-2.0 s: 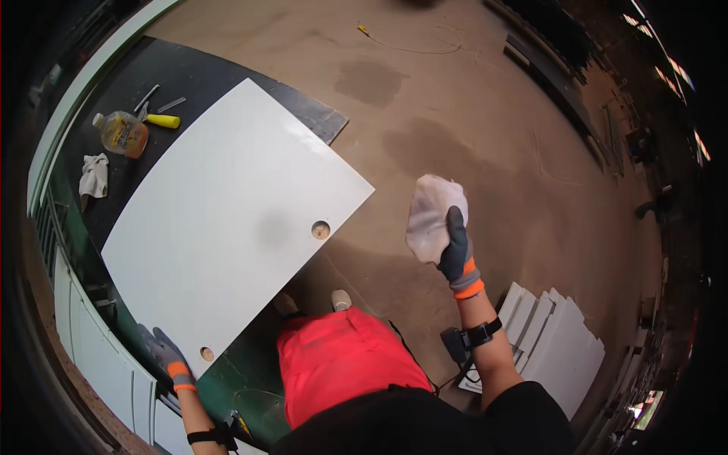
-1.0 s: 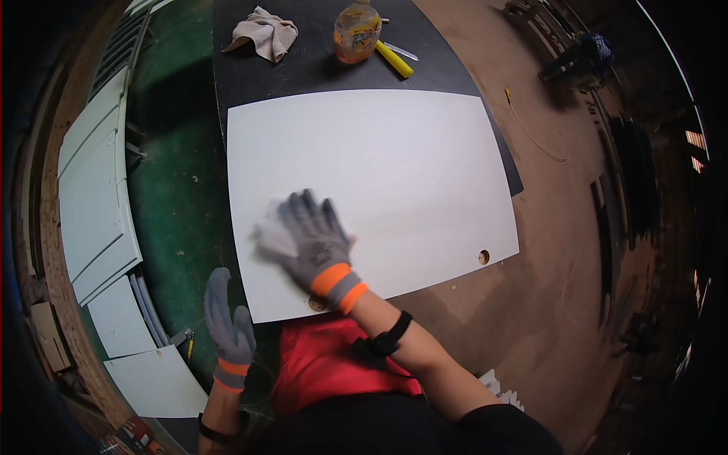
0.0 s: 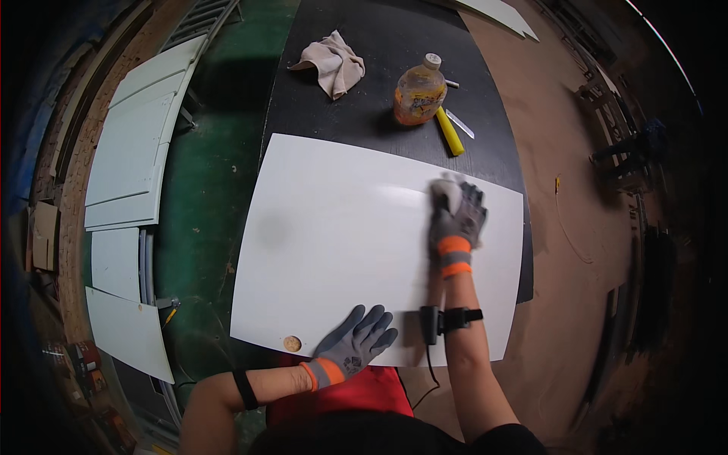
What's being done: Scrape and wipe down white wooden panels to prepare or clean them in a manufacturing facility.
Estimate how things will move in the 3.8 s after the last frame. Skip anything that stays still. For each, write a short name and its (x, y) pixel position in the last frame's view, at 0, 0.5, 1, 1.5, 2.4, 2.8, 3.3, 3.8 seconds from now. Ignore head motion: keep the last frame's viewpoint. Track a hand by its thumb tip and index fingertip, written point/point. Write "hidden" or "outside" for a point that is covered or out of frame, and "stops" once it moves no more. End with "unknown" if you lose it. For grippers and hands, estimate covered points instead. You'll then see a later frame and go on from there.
white wooden panel: (375, 250) (375, 250) (438, 153) (401, 152) (352, 261) (360, 264) stops
white wiping cloth: (453, 199) (557, 332) (552, 232) (546, 230) (531, 272) (499, 67) (417, 68) (417, 68)
beige rag: (332, 64) (332, 64) (332, 64) (332, 64) (332, 64) (332, 64) (325, 62) (300, 59)
left hand: (373, 348)/(391, 331) (350, 365)/(377, 342) (435, 96)/(447, 58) (368, 13)/(334, 20) (339, 132)/(322, 137) (304, 108)/(307, 90) (332, 77)/(316, 60) (291, 78)/(288, 71)
right hand: (440, 201)/(468, 185) (573, 345)/(569, 326) (577, 243)/(572, 219) (571, 236)/(564, 221) (558, 274)/(543, 257) (484, 79)/(482, 72) (447, 110)/(464, 67) (454, 143)/(469, 130)

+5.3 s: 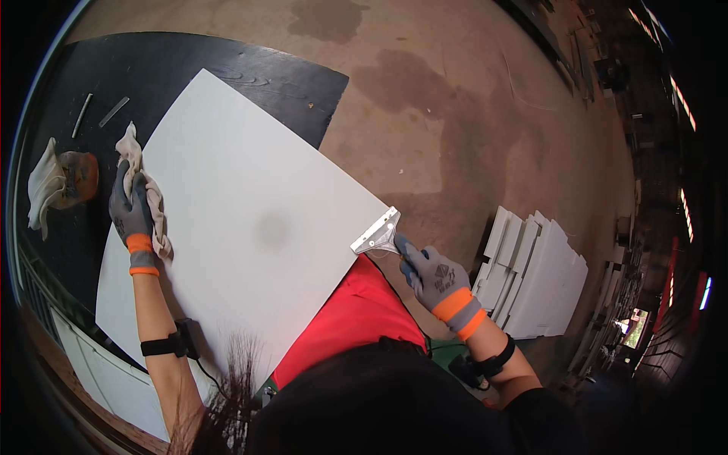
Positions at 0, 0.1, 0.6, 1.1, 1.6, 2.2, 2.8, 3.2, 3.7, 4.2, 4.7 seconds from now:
beige rag: (143, 188) (144, 188) (146, 185) (146, 186) (142, 188) (258, 132) (275, 102) (196, 128) (113, 233) (123, 324) (162, 392)
yellow-handled scraper: (398, 245) (397, 242) (346, 191) (319, 159) (216, 78) (228, 68) (177, 124) (142, 182) (104, 284) (58, 309) (261, 127)
left hand: (136, 176)/(125, 161) (136, 175)/(125, 161) (138, 176)/(128, 163) (141, 174)/(130, 163) (142, 179)/(131, 169) (285, 181)/(266, 148) (311, 133)/(290, 111) (231, 155)/(201, 145) (137, 236)/(113, 230) (133, 324)/(126, 323) (166, 395)/(161, 396)
right hand: (414, 272)/(402, 238) (414, 270)/(402, 235) (367, 210)/(355, 188) (335, 170)/(323, 150) (241, 77)/(239, 79) (255, 40)/(235, 58) (193, 94)/(188, 108) (152, 154)/(150, 167) (100, 266)/(102, 270) (64, 300)/(54, 299) (235, 99)/(241, 64)

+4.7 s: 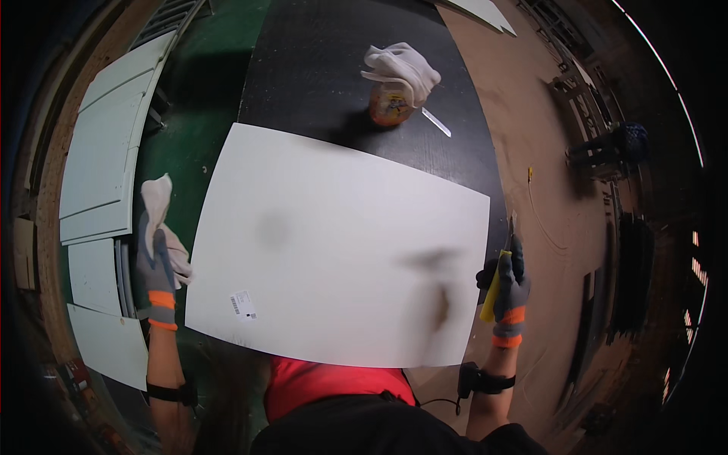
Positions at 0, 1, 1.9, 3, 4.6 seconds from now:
beige rag: (163, 227) (422, 388) (315, 408) (422, 375) (141, 287)
yellow-handled scraper: (498, 279) (492, 287) (471, 328) (366, 329) (234, 254)
left hand: (158, 231)/(147, 220) (419, 386)/(419, 378) (308, 403)/(300, 390) (424, 393)/(433, 377) (135, 284)/(128, 272)
right hand: (505, 255)/(512, 238) (492, 309)/(499, 289) (491, 339)/(474, 338) (383, 345)/(367, 336) (220, 283)/(221, 252)

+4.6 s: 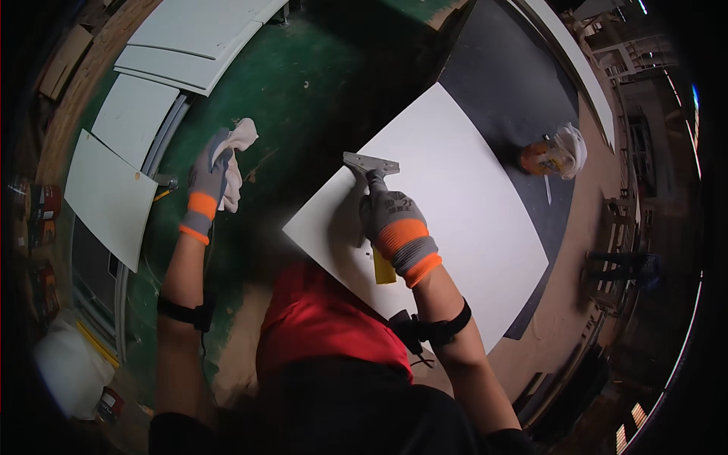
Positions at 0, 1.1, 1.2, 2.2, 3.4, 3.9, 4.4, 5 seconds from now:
white wiping cloth: (568, 150) (568, 150) (568, 150) (551, 126) (553, 237) (547, 274) (527, 251) (492, 181)
beige rag: (235, 159) (387, 43) (399, 39) (500, 80) stops
plastic bottle of amber liquid: (543, 158) (543, 158) (543, 158) hidden (544, 190) (529, 135) (534, 149) (534, 149)
yellow-handled scraper: (375, 191) (537, 225) (552, 244) (555, 200) stops
left hand: (224, 151)/(220, 134) (405, 49)/(403, 49) (416, 23)/(412, 23) (515, 153)/(528, 130) (522, 177)/(550, 175) (514, 137)/(518, 108) (467, 182)/(491, 163) (478, 152)/(477, 135)
right hand: (360, 210)/(370, 183) (535, 210)/(537, 196) (547, 236)/(555, 225) (543, 137)/(561, 118) (560, 250)/(552, 225) (538, 273)/(533, 269) (509, 252)/(531, 254) (472, 184)/(501, 178)

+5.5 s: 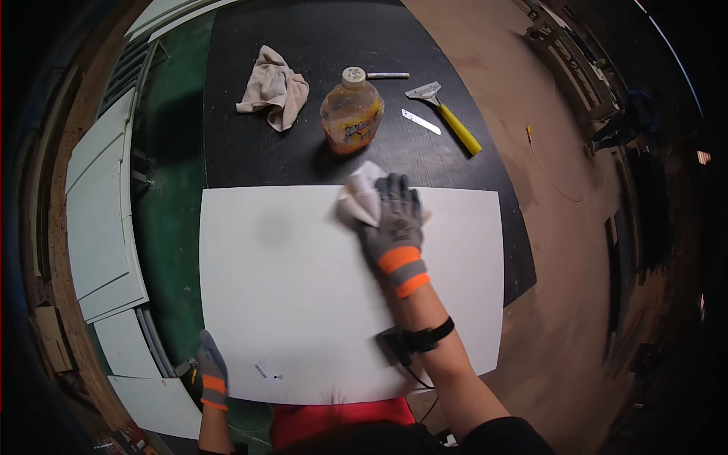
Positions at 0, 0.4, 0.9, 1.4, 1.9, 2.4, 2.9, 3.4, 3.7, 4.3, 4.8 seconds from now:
white wiping cloth: (370, 196) (271, 195) (199, 282) (218, 383) (225, 203) (273, 399) (430, 340) (484, 309) (521, 345) (484, 327) (479, 181)
left hand: (204, 332)/(221, 332) (213, 333)/(220, 333) (218, 332)/(233, 336) (198, 385)/(212, 373) (177, 367)/(196, 358) (199, 294)/(195, 275) (210, 277)/(194, 264) (207, 278)/(193, 265) (191, 266)/(177, 254) (201, 277)/(188, 264) (200, 299)/(186, 281)
right hand: (364, 219)/(386, 179) (269, 226)/(277, 177) (203, 301)/(191, 270) (236, 394)/(207, 375) (221, 227)/(230, 185) (296, 408)/(265, 391) (410, 360)/(440, 332) (468, 316)/(499, 298) (509, 349)/(494, 349) (464, 345)/(494, 320) (468, 194)/(488, 174)

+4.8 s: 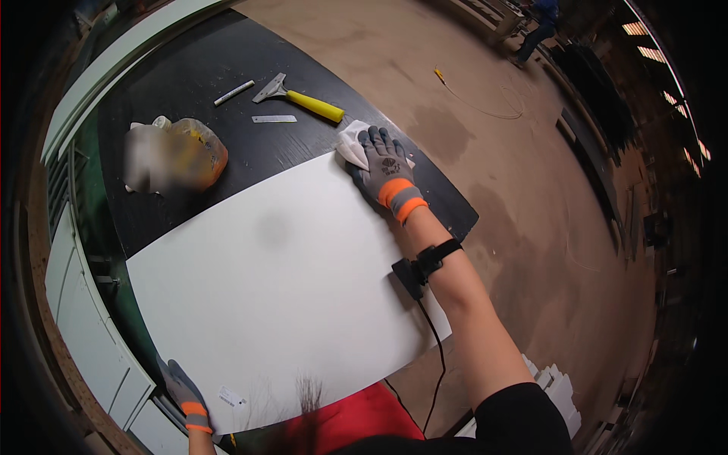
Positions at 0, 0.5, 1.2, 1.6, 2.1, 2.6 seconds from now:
white wiping cloth: (359, 144) (408, 226) (419, 321) (426, 310) (408, 274) (163, 352)
left hand: (171, 363)/(156, 353) (167, 361)/(155, 352) (153, 333)/(145, 327) (153, 336)/(146, 326) (163, 341)/(152, 335) (155, 366)/(166, 353)
right hand: (352, 163)/(368, 133) (404, 258)/(417, 217) (404, 342)/(429, 308) (412, 331)/(437, 297) (397, 297)/(420, 259) (176, 363)/(157, 341)

